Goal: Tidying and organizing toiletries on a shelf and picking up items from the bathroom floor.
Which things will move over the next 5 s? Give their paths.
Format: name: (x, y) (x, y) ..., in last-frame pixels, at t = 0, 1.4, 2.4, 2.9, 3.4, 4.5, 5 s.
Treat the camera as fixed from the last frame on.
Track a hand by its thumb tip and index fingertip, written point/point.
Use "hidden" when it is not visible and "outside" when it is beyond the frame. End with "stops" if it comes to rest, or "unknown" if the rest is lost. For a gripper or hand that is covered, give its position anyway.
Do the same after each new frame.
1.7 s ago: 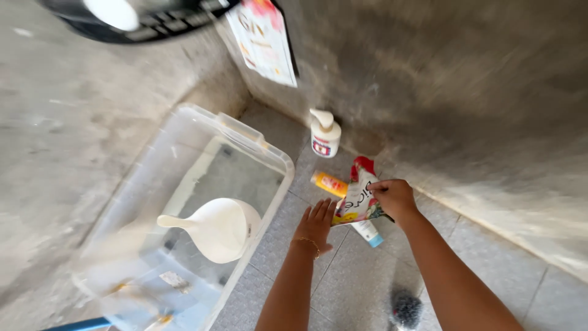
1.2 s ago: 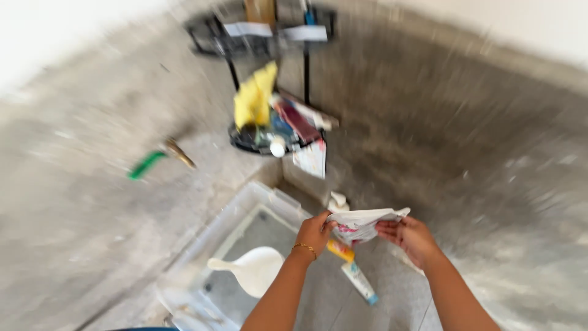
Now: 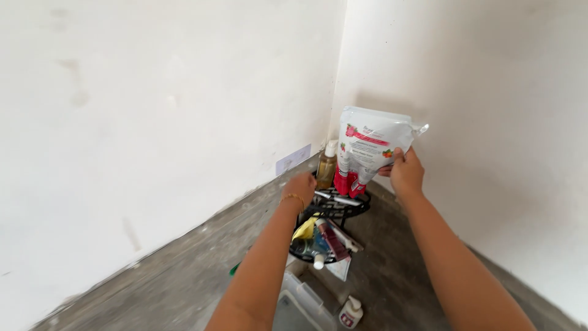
floral Bioré refill pouch: (369, 149) (342, 154) (318, 148) (303, 157) stops
amber pump bottle: (326, 168) hidden (332, 158) (328, 167) stops
white and black toothbrush: (336, 198) (310, 190) (310, 186) (282, 150) hidden (258, 209) (302, 190)
left hand: (312, 182)/(313, 182) (312, 171)/(313, 168) (310, 154)/(310, 150) (296, 156)/(288, 151) (296, 152)/(291, 153) (289, 155)/(278, 157) (292, 155)/(288, 148)
right hand: (398, 148)/(392, 146) (367, 161)/(376, 164) (316, 169)/(320, 158) (318, 178)/(319, 180) (322, 205)/(324, 207) (309, 196)/(315, 187) (307, 190)/(306, 184)

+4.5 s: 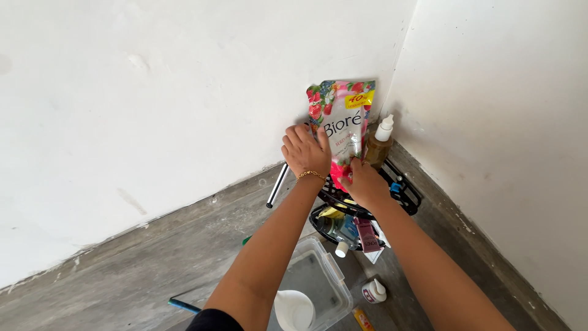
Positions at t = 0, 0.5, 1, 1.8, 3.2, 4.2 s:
white and black toothbrush: (279, 182) (337, 167) (391, 154) (390, 143) (407, 128) (407, 128)
left hand: (321, 128)/(306, 129) (323, 129)/(319, 120) (379, 173)/(374, 152) (385, 184)/(390, 160) (376, 263)/(378, 257) (371, 279)/(374, 274)
right hand: (341, 179)/(352, 169) (338, 175)/(338, 166) (384, 176)/(385, 173) (391, 165)/(391, 163) (415, 276)/(415, 274) (376, 298)/(391, 290)

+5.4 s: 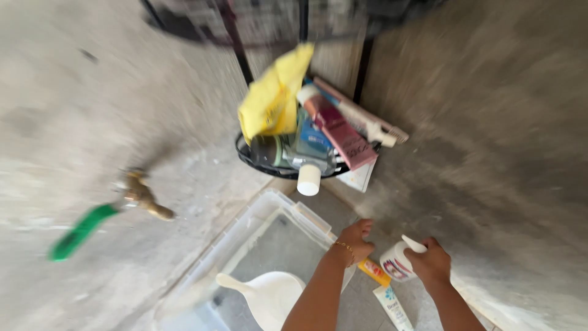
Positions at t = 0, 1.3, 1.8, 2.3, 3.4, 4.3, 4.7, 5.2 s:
white Lifebuoy pump bottle: (401, 260) outside outside outside outside stops
clear bottle of blue mouthwash: (311, 147) (311, 147) (311, 147) (311, 147) (309, 152) (409, 88) outside outside

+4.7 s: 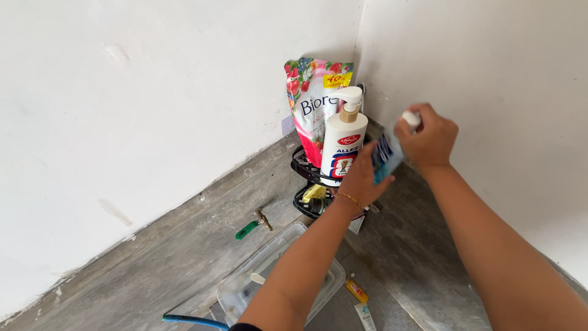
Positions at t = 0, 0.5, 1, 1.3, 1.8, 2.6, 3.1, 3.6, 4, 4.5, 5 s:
clear bottle of blue mouthwash: (389, 153) (375, 151) (373, 147) (373, 149) (372, 152) (374, 164) stops
dark green tube: (320, 205) (320, 205) (320, 205) (320, 205) (320, 205) (320, 205) (330, 208) (329, 207) (341, 215) (332, 203) (326, 200)
left hand: (393, 178)/(373, 141) (365, 174)/(361, 163) (336, 192)/(335, 186) (343, 196)/(341, 189) (326, 205)/(323, 201) (329, 229)/(334, 214) (327, 204)/(327, 194) (331, 215)/(321, 196) (335, 229)/(330, 209) (334, 213)/(328, 192) (327, 207)/(321, 202)
right hand: (402, 118)/(409, 114) (375, 117)/(389, 113) (376, 112)/(390, 106) (371, 122)/(389, 118) (371, 140)/(384, 127) (348, 226)/(354, 218) (339, 228)/(336, 226) (339, 223)/(335, 224) (337, 213)/(340, 210) (328, 209)/(339, 201) (338, 225)/(342, 215)

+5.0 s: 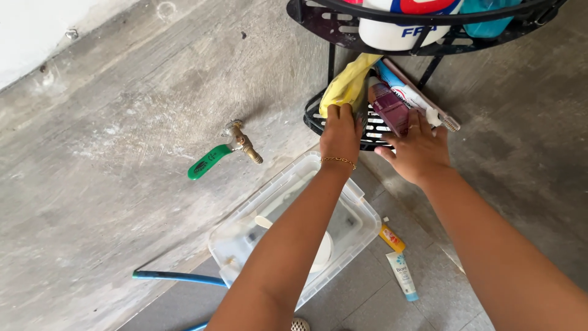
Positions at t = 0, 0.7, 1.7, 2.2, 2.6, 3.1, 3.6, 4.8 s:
dark green tube: (361, 103) (376, 79) (380, 92) stops
pink Pond's tube: (390, 108) (404, 81) stops
small orange bottle: (391, 238) (391, 238) (391, 238) (391, 238) (391, 238) (404, 244) (395, 245) (456, 184)
white Bioré tube with blue cap: (401, 276) (401, 276) (401, 276) (401, 276) (401, 276) (401, 276) (412, 271) (551, 184)
left hand: (360, 120)/(350, 112) (378, 101)/(370, 94) (384, 119)/(358, 97) (418, 252)/(417, 238) (428, 286)/(430, 267) (398, 248)/(404, 230) (388, 239)/(396, 228) (446, 199)/(429, 175)
right hand: (378, 150)/(385, 133) (416, 62)/(425, 61) (420, 97)/(427, 82) (472, 197)/(462, 201) (465, 256)/(447, 254) (397, 281)/(398, 273) (409, 293)/(401, 282) (499, 195)/(531, 184)

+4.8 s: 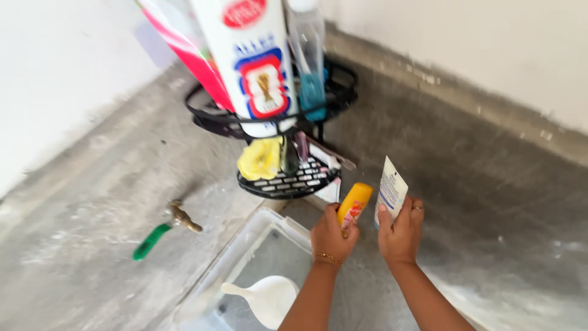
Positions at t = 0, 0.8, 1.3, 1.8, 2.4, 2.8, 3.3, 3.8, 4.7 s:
small orange bottle: (353, 206) (299, 166) (300, 160) (303, 162) (303, 162) (303, 162) (303, 162) hidden hidden
white Bioré tube with blue cap: (390, 193) (317, 152) (315, 156) (319, 157) (319, 157) (319, 157) (319, 157) hidden hidden
left hand: (353, 219)/(339, 204) (310, 176)/(292, 167) (309, 176)/(292, 171) (311, 213)/(300, 214) (325, 253)/(321, 251) (308, 290)/(302, 276) outside/(302, 325) outside outside
right hand: (382, 207)/(398, 194) (321, 165)/(330, 157) (317, 177)/(325, 160) (363, 202)/(366, 194) (402, 258)/(386, 257) (409, 312)/(390, 296) outside outside outside

